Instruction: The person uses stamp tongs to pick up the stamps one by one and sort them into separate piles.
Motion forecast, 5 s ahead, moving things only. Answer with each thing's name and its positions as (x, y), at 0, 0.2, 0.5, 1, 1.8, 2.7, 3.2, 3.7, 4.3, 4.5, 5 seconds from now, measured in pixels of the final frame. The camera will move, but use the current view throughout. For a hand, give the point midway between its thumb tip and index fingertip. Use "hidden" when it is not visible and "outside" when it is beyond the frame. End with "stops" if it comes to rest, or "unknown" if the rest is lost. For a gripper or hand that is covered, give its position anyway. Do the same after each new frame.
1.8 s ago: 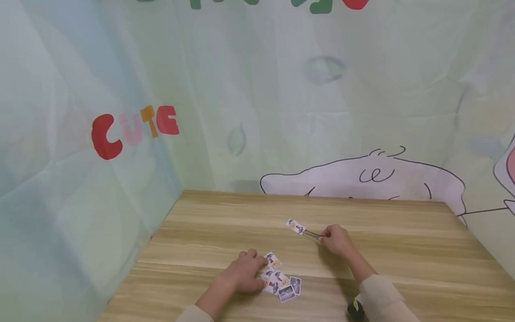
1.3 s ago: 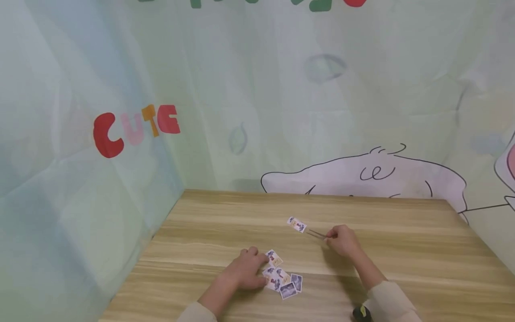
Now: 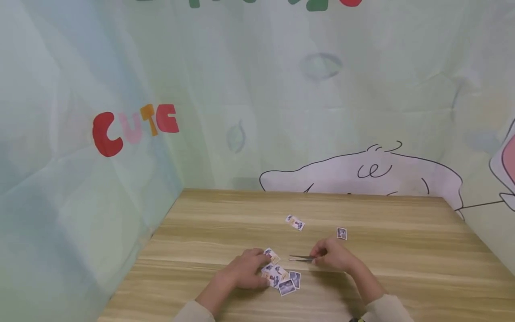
metal stamp tongs: (303, 259) (300, 261) (299, 262) (293, 261) (292, 260) (294, 257) (300, 256) (308, 252) (312, 246) (312, 244) (313, 239)
cream illustrated stamp: (272, 256) (272, 256) (272, 256) (272, 256) (272, 254) (275, 251) (280, 250) (287, 244) (291, 238) (292, 235) (294, 229)
right hand: (302, 258) (300, 261) (298, 262) (292, 261) (290, 261) (294, 258) (298, 258) (305, 253) (309, 248) (309, 246) (310, 241)

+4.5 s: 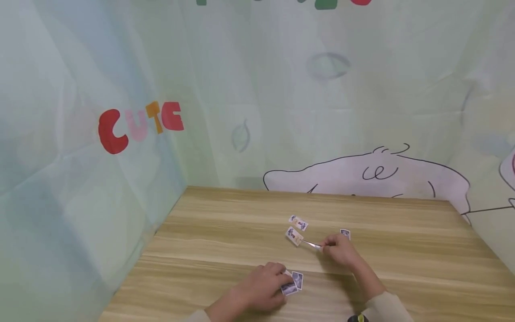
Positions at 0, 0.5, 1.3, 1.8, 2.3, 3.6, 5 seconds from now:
metal stamp tongs: (315, 245) (316, 240) (316, 237) (317, 237) (319, 241) (316, 278) (308, 287)
left hand: (280, 285) (281, 285) (280, 287) (280, 286) (279, 285) (269, 292) (269, 298)
right hand: (311, 248) (313, 243) (311, 239) (313, 240) (316, 245) (314, 279) (307, 285)

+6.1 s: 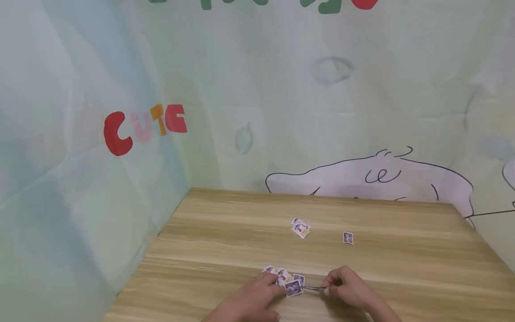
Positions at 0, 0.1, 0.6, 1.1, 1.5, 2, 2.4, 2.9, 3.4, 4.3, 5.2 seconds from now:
metal stamp tongs: (315, 289) (316, 288) (325, 282) (332, 275) (337, 271) (347, 266) (353, 261) (363, 254) (371, 253) (374, 254) (342, 264)
dark purple stamp: (294, 288) (293, 288) (302, 278) (310, 269) (315, 264) (326, 258) (333, 252) (342, 244) (352, 240) stops
left hand: (274, 302) (274, 301) (278, 297) (283, 296) (284, 298) (284, 299) (283, 298) (284, 298) (284, 299) (284, 297) (288, 304)
right hand: (314, 289) (314, 289) (324, 284) (330, 277) (335, 274) (345, 269) (352, 265) (362, 258) (368, 256) (372, 259) (340, 268)

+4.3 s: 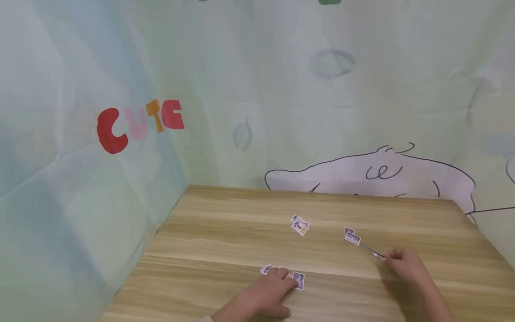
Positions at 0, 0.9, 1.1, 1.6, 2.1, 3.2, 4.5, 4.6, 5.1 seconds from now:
metal stamp tongs: (374, 252) (342, 262) (336, 267) (325, 274) (317, 274) (318, 275) (333, 271) (335, 272) (349, 269)
dark purple stamp: (299, 280) (299, 280) (299, 280) (299, 280) (299, 280) (299, 280) (313, 267) (314, 268) (328, 262)
left hand: (283, 296) (288, 303) (288, 303) (288, 302) (287, 301) (287, 301) (273, 289) (272, 289) (262, 290)
right hand: (372, 257) (340, 266) (334, 269) (324, 274) (315, 272) (316, 274) (332, 273) (333, 272) (345, 271)

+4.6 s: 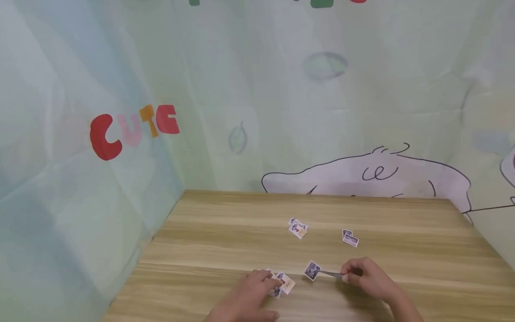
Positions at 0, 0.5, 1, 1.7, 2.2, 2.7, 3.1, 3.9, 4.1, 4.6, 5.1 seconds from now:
metal stamp tongs: (333, 275) (347, 272) (359, 265) (373, 255) (377, 249) (375, 247) (374, 248) (373, 252) (374, 253) stops
dark purple stamp: (312, 271) (326, 265) (337, 257) (352, 243) (359, 237) (357, 234) (356, 235) (359, 239) stops
left hand: (270, 294) (260, 295) (258, 299) stops
right hand: (331, 275) (343, 273) (355, 266) (368, 258) (374, 252) (370, 250) (369, 249) (370, 253) (373, 256) (377, 261) (374, 262)

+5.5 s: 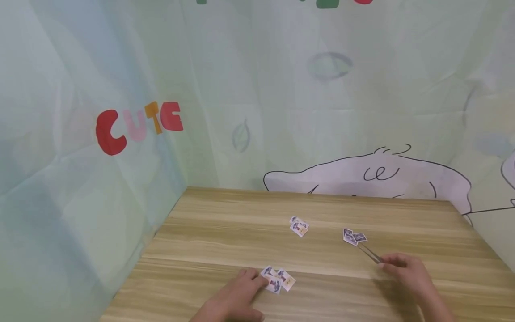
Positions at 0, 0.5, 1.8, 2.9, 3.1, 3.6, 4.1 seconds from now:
metal stamp tongs: (373, 255) (364, 257) (338, 274) (314, 289) (311, 290) (304, 290) (298, 289)
right hand: (368, 260) (361, 261) (335, 278) (315, 291) (312, 291) (304, 291) (297, 291)

